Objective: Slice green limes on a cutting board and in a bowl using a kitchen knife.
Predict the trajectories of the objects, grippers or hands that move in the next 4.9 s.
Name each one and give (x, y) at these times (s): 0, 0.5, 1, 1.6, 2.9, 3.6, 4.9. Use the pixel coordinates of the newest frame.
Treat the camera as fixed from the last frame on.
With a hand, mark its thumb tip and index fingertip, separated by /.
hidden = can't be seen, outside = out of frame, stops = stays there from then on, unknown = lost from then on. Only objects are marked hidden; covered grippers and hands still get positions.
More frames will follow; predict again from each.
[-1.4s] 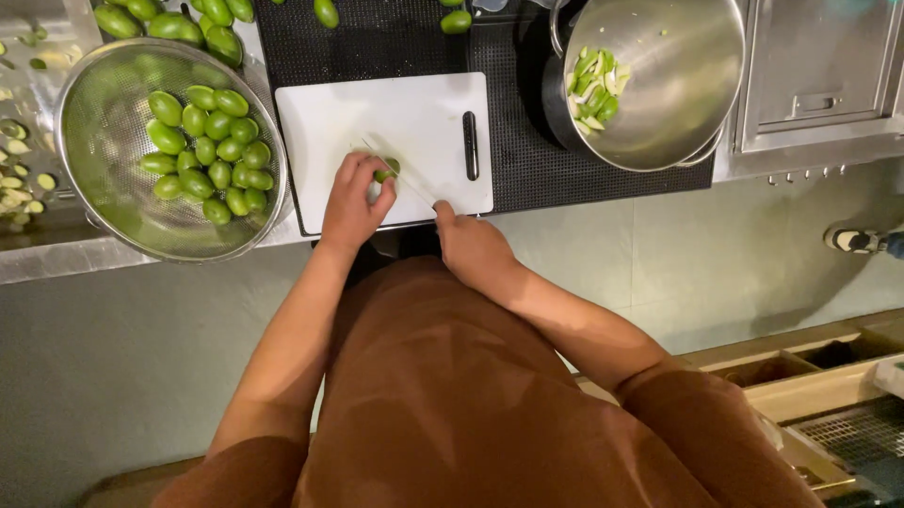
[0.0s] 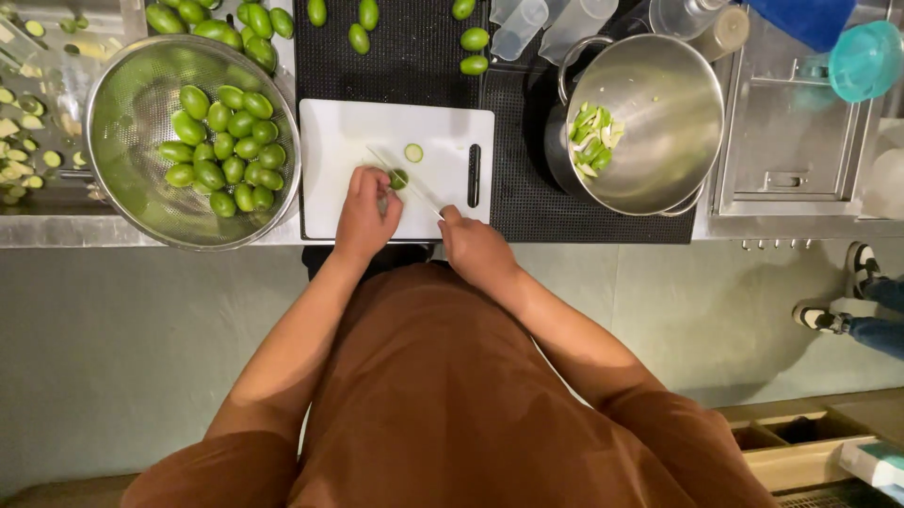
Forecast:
kitchen knife: (414, 185) (397, 180) (410, 190) (458, 216) (393, 162) (450, 214) (535, 245)
green lime: (395, 179) (396, 180) (399, 180) (399, 173) (399, 173) (416, 177) hidden
left hand: (393, 195)/(385, 182) (392, 189)/(387, 185) (386, 195)/(401, 176) (395, 188)/(402, 166) (399, 188)/(392, 178) (414, 192)/(421, 171) (637, 55)/(650, 32)
right hand: (441, 223)/(448, 220) (440, 226)/(438, 217) (432, 212)/(429, 204) (488, 249)/(499, 247) (425, 213)/(426, 206) (480, 250)/(487, 250) (548, 283)/(554, 286)

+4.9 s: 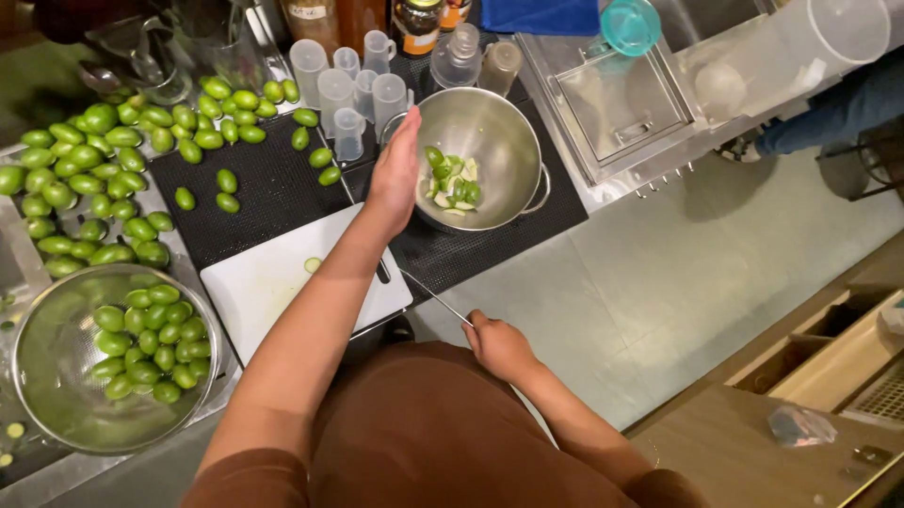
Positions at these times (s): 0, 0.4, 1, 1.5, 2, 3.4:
kitchen knife: (439, 301) (452, 307) (444, 316) (436, 293) (419, 289) (317, 312)
left hand: (408, 130)/(415, 109) (331, 284)/(312, 274) (396, 197)/(390, 164) (303, 253)/(309, 248) (54, 218)/(35, 191) (310, 320)/(296, 310)
right hand: (466, 328)/(475, 327) (473, 332)/(482, 332) (467, 337)/(476, 336) (461, 319)/(469, 319) (444, 307)/(453, 305) (359, 336)/(353, 319)

